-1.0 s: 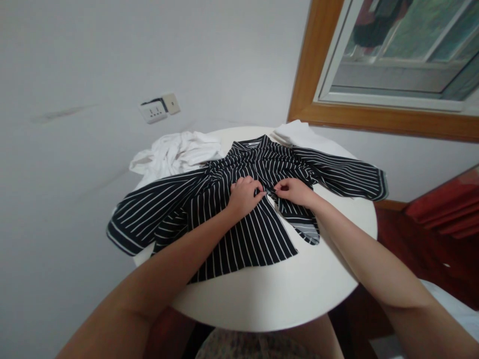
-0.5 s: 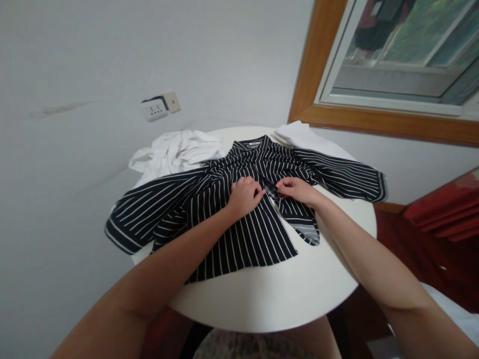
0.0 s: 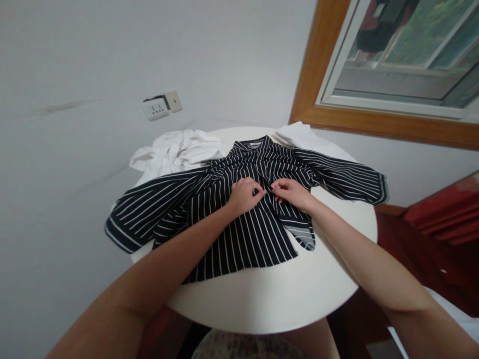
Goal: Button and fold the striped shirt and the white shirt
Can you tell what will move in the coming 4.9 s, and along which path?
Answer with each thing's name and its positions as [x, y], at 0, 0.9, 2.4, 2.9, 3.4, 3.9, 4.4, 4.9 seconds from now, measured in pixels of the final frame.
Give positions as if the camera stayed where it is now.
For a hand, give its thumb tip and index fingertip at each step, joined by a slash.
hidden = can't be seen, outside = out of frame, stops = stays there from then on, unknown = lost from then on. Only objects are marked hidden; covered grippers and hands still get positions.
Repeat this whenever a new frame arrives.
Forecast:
left hand: [265, 192]/[262, 193] [263, 190]/[262, 193] [261, 188]/[260, 194] [260, 187]/[259, 194] [261, 188]/[259, 194] [261, 189]/[259, 194] [262, 192]/[260, 193] [264, 210]/[261, 193]
right hand: [272, 191]/[272, 189] [269, 192]/[267, 192] [267, 193]/[265, 192] [265, 187]/[268, 194] [265, 187]/[266, 193] [266, 187]/[266, 193] [265, 187]/[267, 196] [281, 186]/[279, 187]

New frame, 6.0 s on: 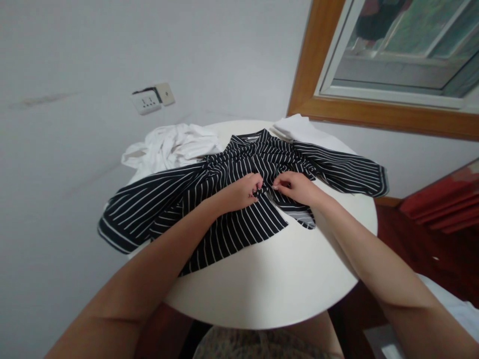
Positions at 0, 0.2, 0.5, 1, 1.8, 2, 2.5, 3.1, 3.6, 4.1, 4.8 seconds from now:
left hand: [253, 198]/[261, 193] [255, 200]/[263, 197] [257, 201]/[265, 197] [270, 202]/[267, 199] [266, 202]/[259, 205] [264, 200]/[259, 207] [266, 196]/[261, 201] [267, 195]/[261, 202] [267, 195]/[261, 201] [266, 192]/[262, 200] [269, 189]/[264, 195]
right hand: [276, 187]/[274, 188] [276, 195]/[278, 195] [283, 209]/[279, 206] [285, 195]/[286, 197] [274, 194]/[270, 192] [271, 196]/[267, 194] [270, 197]/[266, 195] [270, 198]/[265, 196] [270, 195]/[266, 196] [266, 197]/[266, 195] [265, 196]/[267, 193]

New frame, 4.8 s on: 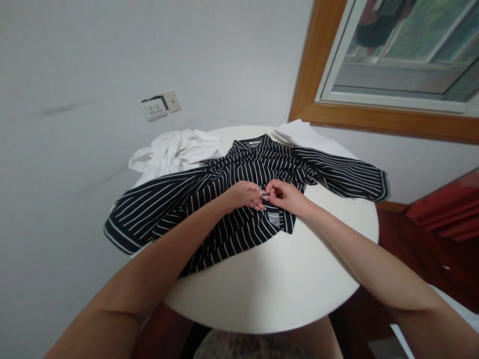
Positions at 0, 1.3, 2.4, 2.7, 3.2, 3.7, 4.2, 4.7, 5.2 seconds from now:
black and white striped shirt: [249, 195] [248, 196] [247, 196] [247, 195] [251, 192] [253, 195] [255, 193] [255, 194] [260, 231]
left hand: [269, 192]/[264, 199] [269, 197]/[264, 189] [250, 202]/[247, 193] [255, 223]/[254, 198] [268, 220]/[270, 189] [251, 215]/[251, 203] [251, 227]/[252, 210] [241, 205]/[240, 211] [255, 257]/[251, 259]
right hand: [266, 199]/[267, 196] [265, 190]/[271, 201] [287, 187]/[289, 185] [289, 167]/[295, 173] [308, 155]/[319, 158] [303, 177]/[297, 175] [304, 194]/[299, 186] [328, 171]/[329, 175] [342, 231]/[330, 226]

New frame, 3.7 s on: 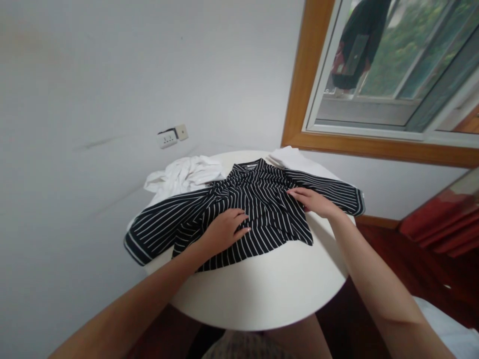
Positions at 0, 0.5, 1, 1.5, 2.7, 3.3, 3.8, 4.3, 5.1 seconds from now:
black and white striped shirt: [251, 210] [253, 209] [252, 209] [256, 240] stops
left hand: [249, 228]/[249, 218] [249, 239]/[250, 224] [241, 217]/[240, 223] [252, 259]/[249, 264] [226, 218]/[220, 223] [251, 213]/[248, 201] [250, 198]/[251, 198] [248, 200]/[249, 192] [251, 202]/[252, 193]
right hand: [291, 195]/[287, 194] [293, 209]/[289, 203] [307, 190]/[309, 193] [322, 239]/[314, 235] [286, 228]/[282, 213] [272, 212]/[273, 199] [266, 203]/[266, 201] [253, 216]/[256, 199] [257, 193]/[262, 185]

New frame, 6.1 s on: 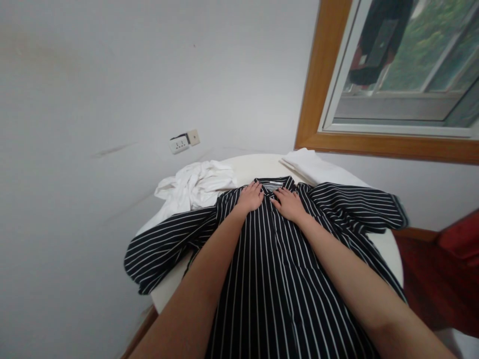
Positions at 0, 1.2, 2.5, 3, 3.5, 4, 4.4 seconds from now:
black and white striped shirt: [278, 254] [276, 257] [277, 261] [280, 263] stops
left hand: [264, 192]/[262, 185] [247, 198]/[245, 191] [201, 214]/[195, 208] [170, 226]/[160, 229] unknown

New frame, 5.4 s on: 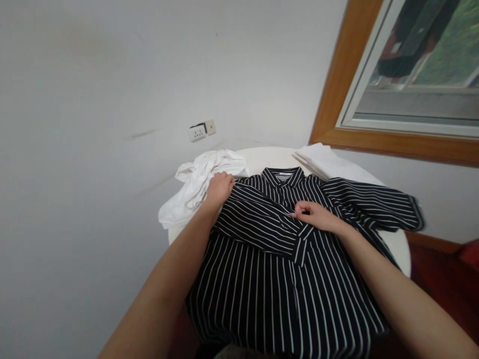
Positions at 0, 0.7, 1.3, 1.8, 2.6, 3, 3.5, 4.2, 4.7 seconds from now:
left hand: [234, 182]/[233, 183] [231, 178]/[230, 179] [256, 196]/[251, 192] [250, 194]/[244, 185] [260, 200]/[258, 189] [257, 197]/[251, 187] stops
right hand: [293, 215]/[301, 217] [295, 207]/[295, 206] [294, 208]/[292, 207] [296, 209]/[288, 208] [281, 222]/[277, 206] [292, 215]/[286, 204] [351, 178]/[346, 176] [355, 183]/[355, 183] [291, 193]/[295, 193]

